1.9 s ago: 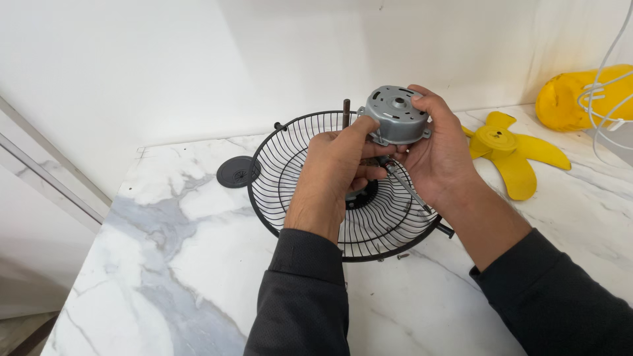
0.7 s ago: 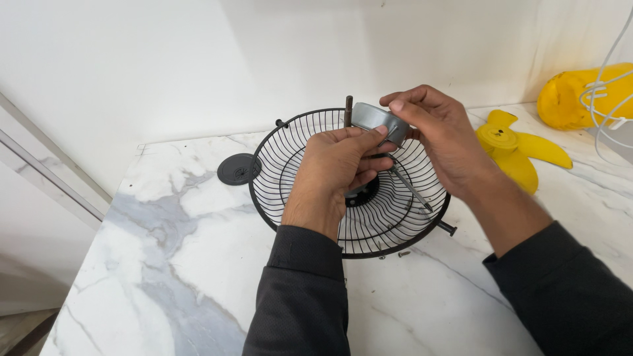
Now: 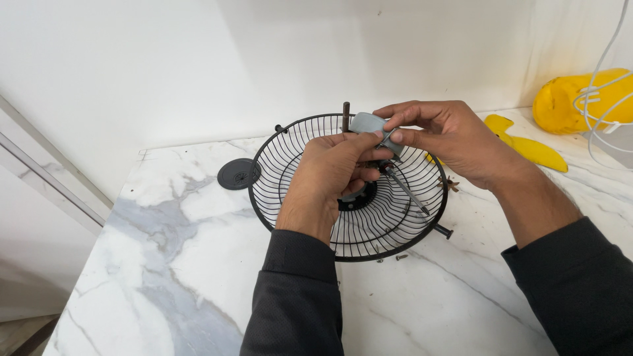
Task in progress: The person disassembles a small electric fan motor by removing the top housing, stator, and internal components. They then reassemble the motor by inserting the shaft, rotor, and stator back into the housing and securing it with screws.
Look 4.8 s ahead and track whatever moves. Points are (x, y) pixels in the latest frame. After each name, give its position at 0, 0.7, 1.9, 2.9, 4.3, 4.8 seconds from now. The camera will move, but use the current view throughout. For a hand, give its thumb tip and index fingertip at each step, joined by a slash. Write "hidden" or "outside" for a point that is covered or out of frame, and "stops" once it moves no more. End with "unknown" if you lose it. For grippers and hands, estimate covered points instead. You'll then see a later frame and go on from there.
silver motor housing cap: (374, 130) (382, 134) (339, 111) (343, 136) (349, 87) (425, 128)
long silver screw: (388, 135) (394, 124) (398, 99) (387, 125) (409, 93) hidden
left hand: (373, 135)/(377, 150) (372, 138)/(377, 148) (301, 128)/(327, 131) (308, 144)/(315, 127) (307, 95)/(315, 69) (389, 127)/(396, 99)
right hand: (392, 138)/(386, 133) (407, 111)/(397, 113) (411, 85)/(403, 102) (396, 110)/(389, 122) (424, 77)/(412, 94) (440, 81)/(430, 96)

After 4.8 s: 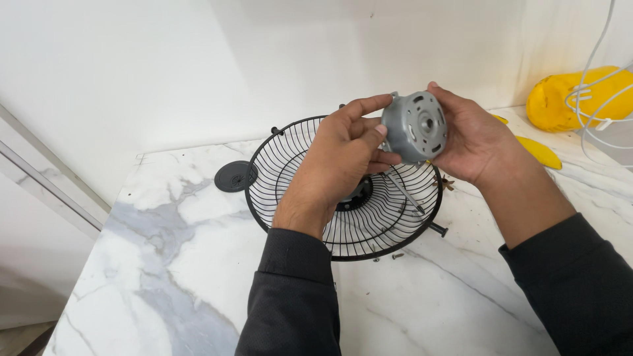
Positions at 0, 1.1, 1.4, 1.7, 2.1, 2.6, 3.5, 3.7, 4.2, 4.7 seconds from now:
silver motor housing cap: (415, 127) (439, 137) stops
copper-wound stator: (339, 170) (339, 170) (339, 170) (339, 170) (345, 159) (340, 159) (343, 154) stops
long silver screw: hidden (438, 123) (420, 122) (402, 122) (383, 143) (361, 166) (360, 168) (360, 169) hidden hidden
left hand: (382, 127)/(389, 99) (398, 143)/(396, 135) (361, 141)/(350, 168) (349, 145)/(308, 143) (360, 196)/(325, 149) (351, 192)/(314, 137) (372, 187)/(316, 131) (376, 185)/(319, 129) (368, 183)/(325, 127) (366, 182)/(330, 136)
right hand: (433, 82)/(423, 96) (437, 100)/(438, 108) (440, 83)/(442, 92) (394, 102)/(394, 108) (373, 146)/(372, 145) (365, 157)/(360, 154) (366, 163)/(362, 158) stops

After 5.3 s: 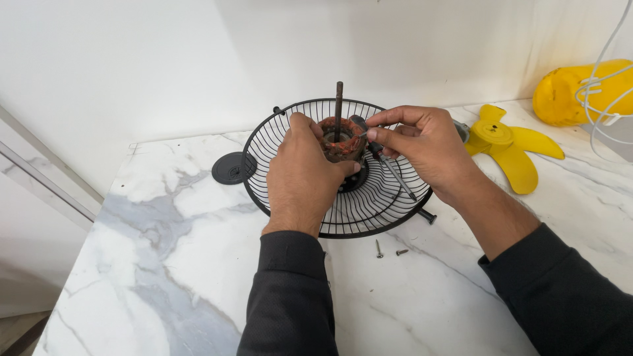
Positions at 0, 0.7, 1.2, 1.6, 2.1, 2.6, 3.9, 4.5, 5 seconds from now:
red and black screwdriver: (386, 164) (386, 164) (386, 164) (386, 164) (386, 164) (366, 133) (407, 98) (393, 125) (375, 161)
long silver screw: (362, 135) (356, 144) (349, 153) (347, 152) (346, 150) hidden hidden hidden hidden
left hand: (358, 169)/(321, 138) (355, 180)/(327, 172) (359, 181)/(314, 157) (360, 168)/(312, 154) (348, 163)/(336, 161) (351, 168)/(339, 164) (344, 157)/(337, 156) (327, 147)/(319, 151) (302, 161)/(302, 159)
right hand: (371, 136)/(367, 126) (363, 137)/(373, 130) (356, 147)/(368, 141) (350, 160)/(356, 153) (361, 134)/(360, 133) (371, 167)/(377, 143) (404, 102)/(411, 94) (386, 120)/(403, 94) (370, 173)/(376, 148)

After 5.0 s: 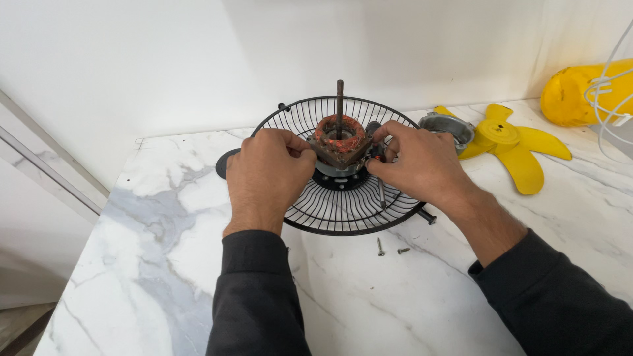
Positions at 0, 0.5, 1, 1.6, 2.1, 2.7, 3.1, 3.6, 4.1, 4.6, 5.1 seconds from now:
copper-wound stator: (340, 140) (340, 140) (340, 140) (342, 136) (345, 135) (349, 130) (346, 132) (348, 123) (343, 118) (355, 98) (401, 85)
red and black screwdriver: (378, 158) (390, 155) stops
rotor with steel shaft: (339, 111) (339, 111) (339, 111) (339, 111) (339, 111) (339, 111) (345, 108) (353, 104) (359, 105) (371, 112) (383, 118)
long silver screw: hidden hidden (364, 128) (430, 143) (432, 136) hidden hidden hidden hidden hidden hidden
left hand: (305, 158)/(305, 156) (358, 138)/(357, 131) (358, 130)/(357, 128) (359, 150)/(303, 99) (366, 161)/(318, 129) (369, 149)/(319, 113) (365, 148)/(327, 136) (360, 137)/(329, 126) (359, 134)/(327, 123) (372, 124)/(330, 84) (407, 134)/(356, 54)
right hand: (373, 170)/(379, 146) (368, 133)/(362, 130) (371, 135)/(365, 125) (433, 145)/(432, 140) (444, 145)/(440, 141) (362, 136)/(367, 112) (353, 143)/(373, 104) (355, 137)/(377, 94) (357, 129)/(365, 106) (351, 133)/(374, 77) (377, 105)/(400, 58)

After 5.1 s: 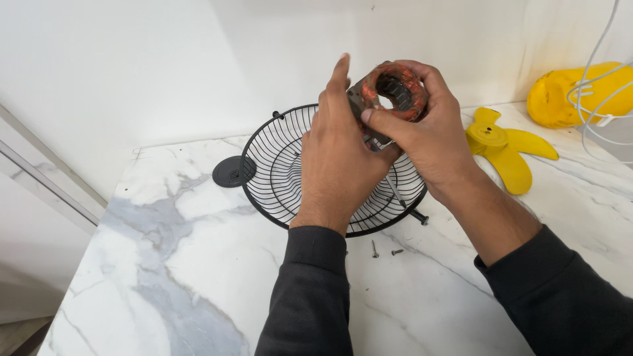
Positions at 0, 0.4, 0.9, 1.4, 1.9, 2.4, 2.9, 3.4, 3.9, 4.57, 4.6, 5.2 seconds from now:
copper-wound stator: (390, 95) (465, 95) (460, 125) (416, 123) (431, 129) (535, 128) (500, 158) (494, 155) (493, 170) (484, 169) (483, 168) (474, 167)
rotor with steel shaft: (368, 128) (375, 133) (364, 124) (336, 118) (331, 115) hidden hidden hidden (339, 157) (334, 152) (334, 153) (343, 129)
brass star-shaped clip: (455, 184) (455, 184) (455, 184) (455, 184) (455, 184) (455, 184) (455, 184) (455, 184) (455, 184) (438, 178) (436, 178) (443, 168)
left hand: (397, 142)/(345, 66) (372, 143)/(364, 126) (362, 133)/(352, 134) (336, 134)/(326, 137) (338, 132)/(329, 137) (337, 109)/(329, 116) (336, 102)/(321, 103) (345, 119)/(323, 112) (325, 104)/(322, 107) (306, 123)/(298, 89) (306, 125)/(299, 89) (353, 134)/(340, 144)
right hand: (367, 114)/(389, 69) (420, 99)/(444, 68) (424, 124)/(454, 101) (411, 143)/(440, 116) (420, 140)/(447, 117) (499, 116)/(511, 111) (451, 151)/(481, 139) (443, 159)/(493, 129) (444, 171)/(485, 142) (434, 184)/(435, 162) (434, 185)/(435, 163) (437, 176)/(440, 162)

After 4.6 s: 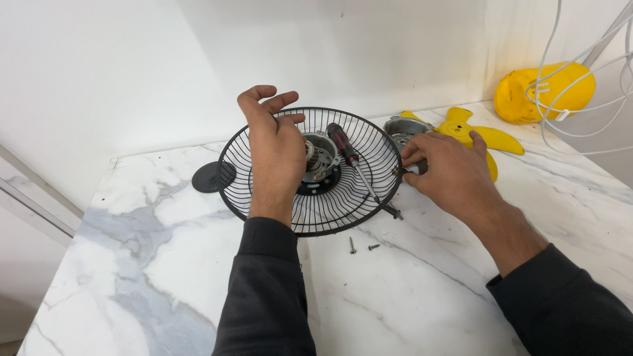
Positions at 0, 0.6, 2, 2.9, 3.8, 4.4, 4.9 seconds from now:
rotor with steel shaft: (310, 152) (318, 129) (319, 139) hidden (318, 111) (324, 114) (321, 115)
brass star-shaped clip: (400, 171) (405, 161) (306, 127) (320, 121) (318, 119) (313, 127) (311, 127)
left hand: (281, 126)/(273, 91) (328, 134)/(317, 144) (325, 157)/(310, 149) (328, 139)/(309, 131) (317, 135)/(316, 131) (332, 157)/(315, 131) (326, 152)/(310, 133)
right hand: (409, 180)/(409, 159) (410, 171)/(414, 159) (327, 134)/(328, 129) (337, 130)/(339, 128) (340, 124)/(345, 120) (331, 135)/(331, 122) (330, 132)/(332, 122)

